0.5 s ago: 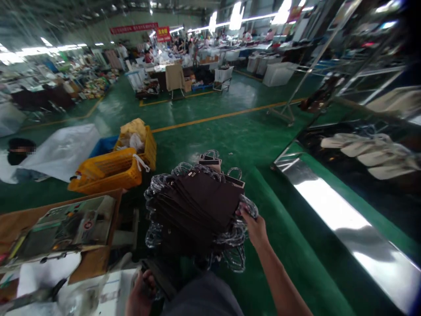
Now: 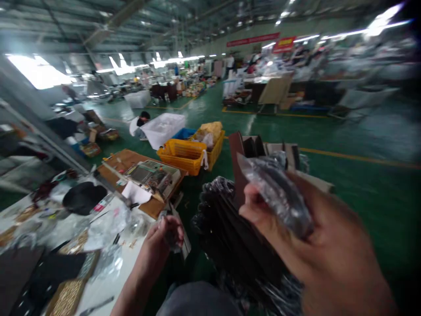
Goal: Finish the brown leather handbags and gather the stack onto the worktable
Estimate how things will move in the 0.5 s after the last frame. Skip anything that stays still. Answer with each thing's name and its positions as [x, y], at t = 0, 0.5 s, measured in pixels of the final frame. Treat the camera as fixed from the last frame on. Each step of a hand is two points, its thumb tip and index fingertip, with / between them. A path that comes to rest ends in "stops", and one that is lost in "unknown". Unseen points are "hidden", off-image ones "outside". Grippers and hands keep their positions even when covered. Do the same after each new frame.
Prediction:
stack of brown leather handbags: [263, 171] [108, 255]
left hand: [169, 219]/[181, 225] [34, 293]/[113, 272]
right hand: [241, 205]/[252, 189] outside/[93, 307]

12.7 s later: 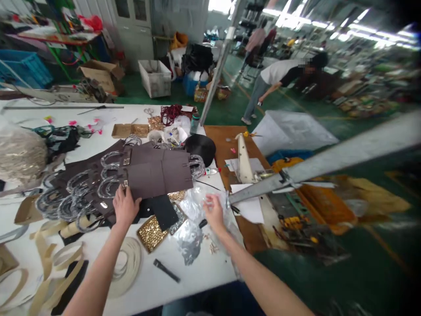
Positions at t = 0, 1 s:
left hand: [138, 197]/[129, 187] outside
right hand: [205, 203]/[207, 197] outside

